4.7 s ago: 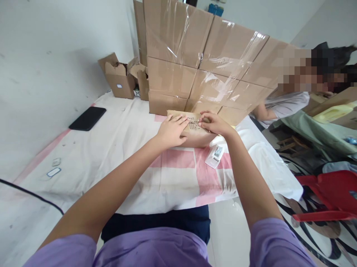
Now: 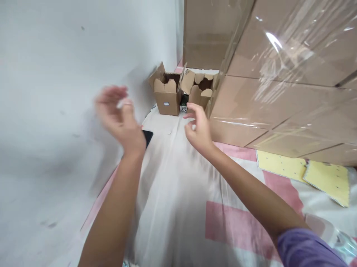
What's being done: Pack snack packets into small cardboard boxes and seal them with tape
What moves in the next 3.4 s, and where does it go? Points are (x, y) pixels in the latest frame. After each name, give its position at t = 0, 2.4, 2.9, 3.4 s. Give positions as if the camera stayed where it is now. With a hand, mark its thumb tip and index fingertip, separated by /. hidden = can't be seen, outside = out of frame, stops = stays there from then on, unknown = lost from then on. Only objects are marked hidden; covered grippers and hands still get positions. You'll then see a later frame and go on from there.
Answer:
small brown cardboard box: hidden (291, 239) outside outside
green and white drink carton: hidden hidden (305, 248) outside
left hand: (138, 102)/(126, 94) (244, 191)/(237, 188) unknown

